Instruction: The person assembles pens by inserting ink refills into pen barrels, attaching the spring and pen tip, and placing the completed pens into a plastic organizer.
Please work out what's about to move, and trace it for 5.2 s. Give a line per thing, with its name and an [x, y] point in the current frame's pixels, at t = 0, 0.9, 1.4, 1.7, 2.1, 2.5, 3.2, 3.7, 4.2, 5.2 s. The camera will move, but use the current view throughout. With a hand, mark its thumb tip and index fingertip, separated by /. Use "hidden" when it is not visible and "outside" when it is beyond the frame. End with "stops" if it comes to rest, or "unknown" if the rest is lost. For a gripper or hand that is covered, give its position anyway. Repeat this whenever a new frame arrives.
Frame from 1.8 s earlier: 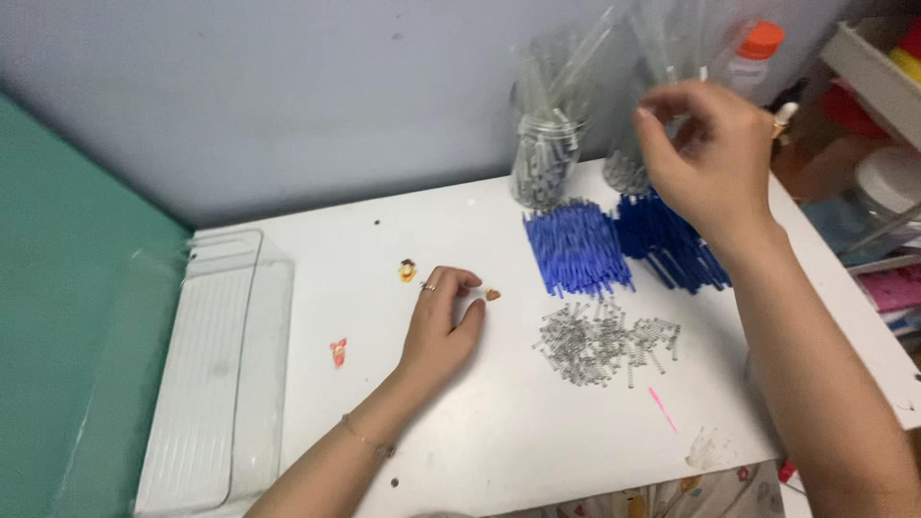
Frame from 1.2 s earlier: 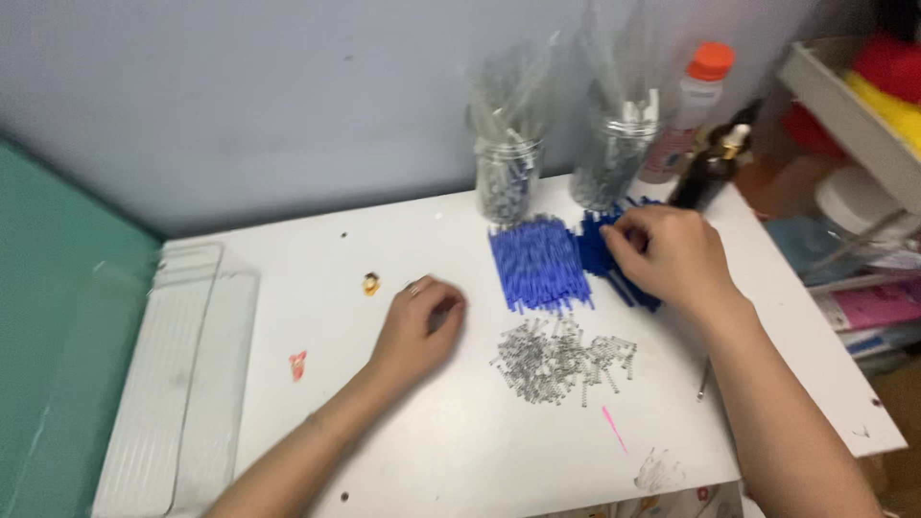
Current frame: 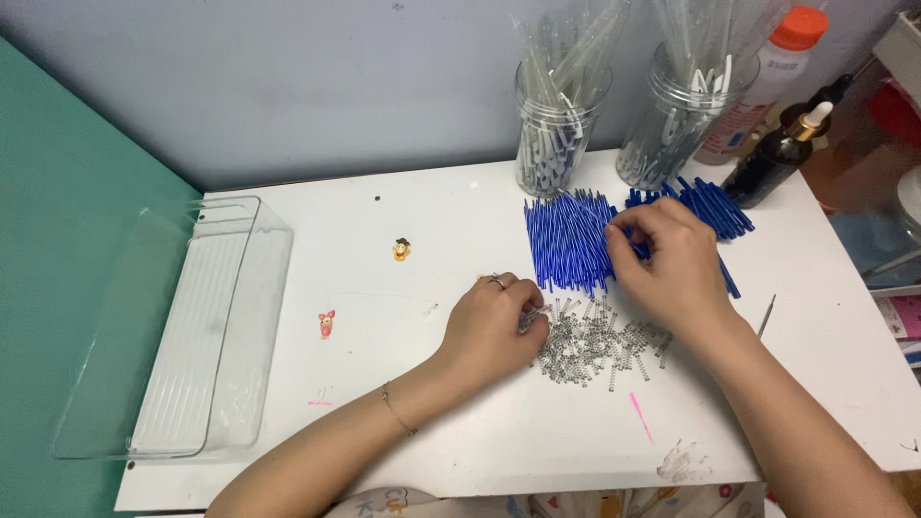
thin blue ink refill: hidden [537, 274] [540, 281] [551, 279] [559, 277] [555, 284] [616, 228] [635, 211] [643, 196] [625, 220]
small metal spring: hidden [502, 249] [504, 251] [506, 253] [509, 257] [517, 271] [614, 190] [638, 174] [643, 160] hidden
left hand: [538, 319]/[534, 308] [498, 250]/[500, 238] [493, 244]/[493, 233] [494, 247]/[494, 233] [499, 249]/[499, 234] [515, 262]/[519, 253] [531, 302]/[538, 291] [539, 309]/[532, 295] [520, 50]/[540, 69] [471, 269]/[484, 260]
right hand: [613, 231]/[612, 228] [553, 295]/[555, 296] [552, 294]/[557, 302] [566, 290]/[566, 295] [576, 284]/[575, 290] [566, 288]/[562, 292] [614, 241]/[611, 238] [638, 223]/[633, 231] [647, 214]/[644, 217] [701, 217]/[650, 205]

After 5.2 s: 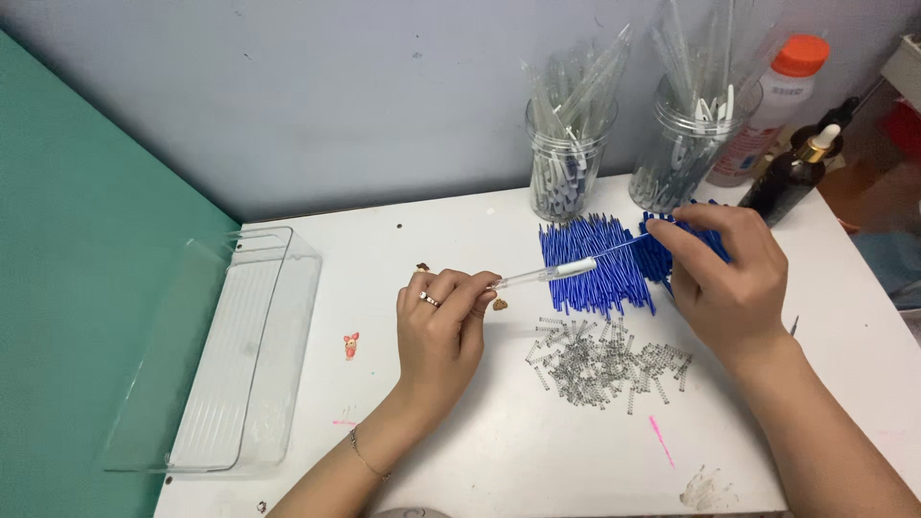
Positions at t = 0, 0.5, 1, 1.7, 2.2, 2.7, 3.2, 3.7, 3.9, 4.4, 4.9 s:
thin blue ink refill: [630, 242] [635, 246] [637, 243] [537, 326] [517, 301] [547, 318] [555, 324] hidden hidden hidden hidden
clear pen barrel with white clip: [538, 275] [542, 275] [544, 277] [550, 317] [518, 292] [554, 310] [562, 319] [560, 351] [573, 351] stops
dark blue pen plunger: hidden hidden hidden hidden [674, 293] [654, 272] [653, 289] [631, 315] [647, 312] [619, 334] [616, 333]
left hand: [482, 291]/[495, 282] [489, 293]/[500, 284] [491, 294]/[501, 285] [541, 337]/[551, 320] [528, 322]/[521, 315] [544, 339]/[543, 323] [546, 339]/[544, 325] [573, 373]/[564, 350] [577, 374]/[578, 344] [575, 361]/[570, 349] [581, 366]/[582, 351]
right hand: [705, 238]/[654, 228] [703, 228]/[661, 230] [705, 230]/[665, 227] [637, 275]/[643, 260] [674, 307]/[692, 312] [647, 283]/[639, 271] [641, 292]/[635, 287] [620, 325]/[618, 312] [621, 328]/[619, 319] [605, 351]/[616, 314] [611, 342]/[624, 316]

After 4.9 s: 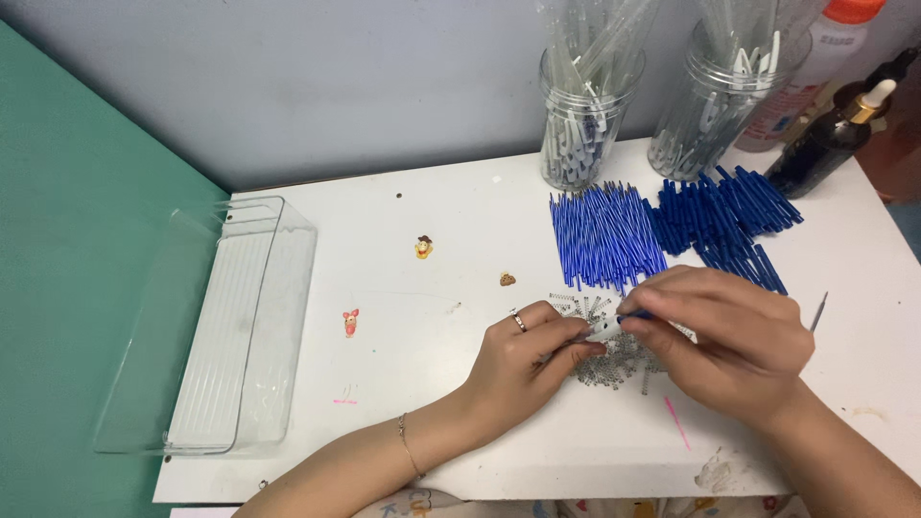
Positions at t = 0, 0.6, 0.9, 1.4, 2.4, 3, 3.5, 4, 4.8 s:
clear pen barrel with white clip: [581, 335] [588, 341] [538, 270] [205, 289] [251, 313] [265, 239] stops
dark blue pen plunger: [633, 314] [567, 248] [543, 223] [207, 258] hidden hidden hidden hidden hidden
left hand: [592, 346]/[593, 331] [601, 361]/[596, 359] [557, 316]/[550, 278] [210, 352]/[226, 344] [262, 322]/[264, 325] [227, 215]/[241, 205] [549, 325]/[551, 310] [563, 333]/[562, 323] [546, 299]/[547, 294]
right hand: [627, 324]/[644, 296] [618, 306]/[604, 282] [632, 274]/[632, 222] [607, 282]/[598, 241] [614, 276]/[607, 258] [617, 274]/[604, 256] [612, 264]/[627, 247] [641, 229]/[646, 231] [688, 218]/[684, 221]

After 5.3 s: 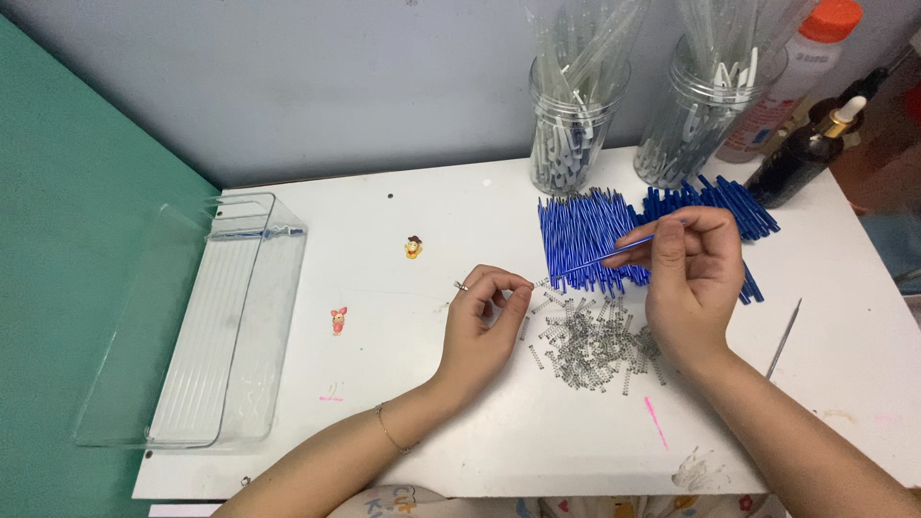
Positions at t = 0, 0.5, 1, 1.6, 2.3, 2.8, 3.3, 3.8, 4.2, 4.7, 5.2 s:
thin blue ink refill: [604, 258] [605, 255] [584, 248] [631, 206] [665, 184] [686, 202] [691, 202] [562, 285] [522, 287] [527, 291] [564, 313]
small metal spring: [540, 283] [541, 281] [536, 257] [598, 196] [628, 174] [621, 199] [630, 200] hidden hidden hidden hidden
clear pen barrel with white clip: hidden hidden hidden hidden [548, 42] [538, 192] [544, 192] [577, 277] [526, 271] [524, 275] [569, 302]
dark blue pen plunger: hidden hidden hidden hidden hidden hidden hidden hidden hidden [764, 288] [760, 188]
left hand: [527, 289]/[530, 288] [528, 289]/[531, 287] [529, 260]/[530, 256] [550, 57]/[529, 68] outside [471, 180]/[469, 168] [474, 186]/[472, 174] [541, 315]/[553, 303] [515, 291]/[542, 300] [524, 298]/[542, 305] [554, 331]/[576, 330]
right hand: [679, 222]/[673, 223] [681, 220]/[676, 224] [635, 227]/[627, 235] [663, 203]/[651, 216] [710, 184]/[701, 195] [779, 194]/[774, 203] [775, 194]/[770, 201] [642, 241]/[644, 239] [777, 253]/[782, 266] [775, 298]/[794, 309] [746, 199]/[742, 183]

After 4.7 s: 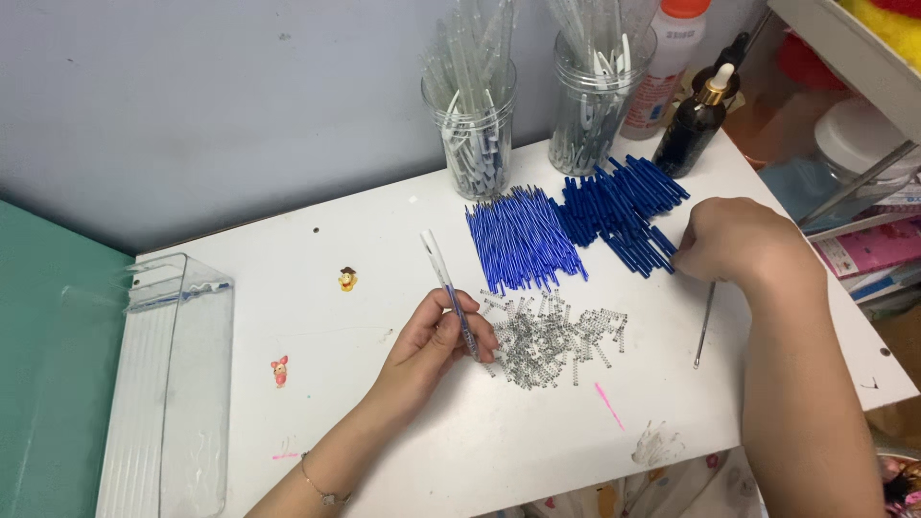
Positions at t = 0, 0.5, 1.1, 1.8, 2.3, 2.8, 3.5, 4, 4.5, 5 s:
thin blue ink refill: [456, 307] [497, 320] [512, 327] [509, 327] [512, 333] hidden hidden hidden hidden hidden
clear pen barrel with white clip: [450, 292] [500, 308] [518, 320] [519, 321] [521, 326] [514, 333] [513, 316] [221, 256] [179, 328] [179, 328]
dark blue pen plunger: [681, 256] [647, 170] [563, 250] [553, 275] [540, 278] [519, 304] [514, 308] hidden hidden hidden
left hand: [454, 315]/[474, 317] [491, 341]/[512, 334] [497, 348]/[522, 343] [492, 343]/[513, 338] [495, 351]/[520, 344] [501, 355]/[526, 354] [494, 343]/[508, 331] [181, 336]/[186, 296] [108, 374]/[56, 302] [139, 357]/[133, 314]
right hand: [691, 265]/[711, 271] [637, 182]/[631, 168] [579, 237]/[564, 231] [558, 270]/[537, 255] [537, 280]/[520, 265] [530, 283]/[507, 274] [533, 264]/[518, 270] [539, 262]/[517, 240] [523, 284]/[503, 250] [554, 238]/[543, 222]

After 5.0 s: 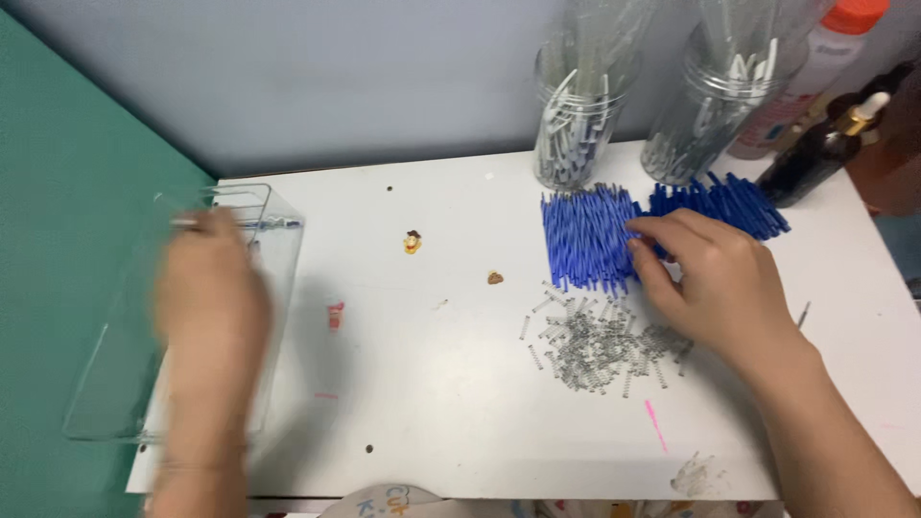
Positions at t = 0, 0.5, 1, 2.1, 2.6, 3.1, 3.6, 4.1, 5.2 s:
clear pen barrel with white clip: [253, 248] [237, 255] [258, 218] [255, 229] stops
clear pen barrel with white clip: hidden hidden hidden hidden [399, 275] [433, 317] [447, 294] stops
clear pen barrel with white clip: hidden hidden hidden [594, 68] [572, 28] [452, 292] [480, 260] stops
thin blue ink refill: hidden hidden hidden hidden hidden [625, 249] [545, 225] [560, 300] [564, 295]
small metal spring: hidden hidden hidden hidden hidden hidden hidden [619, 249] [584, 252]
left hand: [212, 274]/[212, 233] [219, 281]/[224, 265] [209, 250]/[240, 229] [604, 41]/[582, 36] outside/[523, 1] [448, 273]/[439, 274] [558, 263]/[555, 244] [570, 282]/[576, 280] [571, 297]/[568, 289]
right hand: [638, 245]/[629, 226] [627, 286]/[622, 296] [594, 335]/[606, 327] [633, 266]/[610, 256] [605, 257]/[637, 251] [627, 241]/[635, 245] [577, 263]/[570, 262] [630, 232]/[626, 212] [590, 257]/[588, 213]

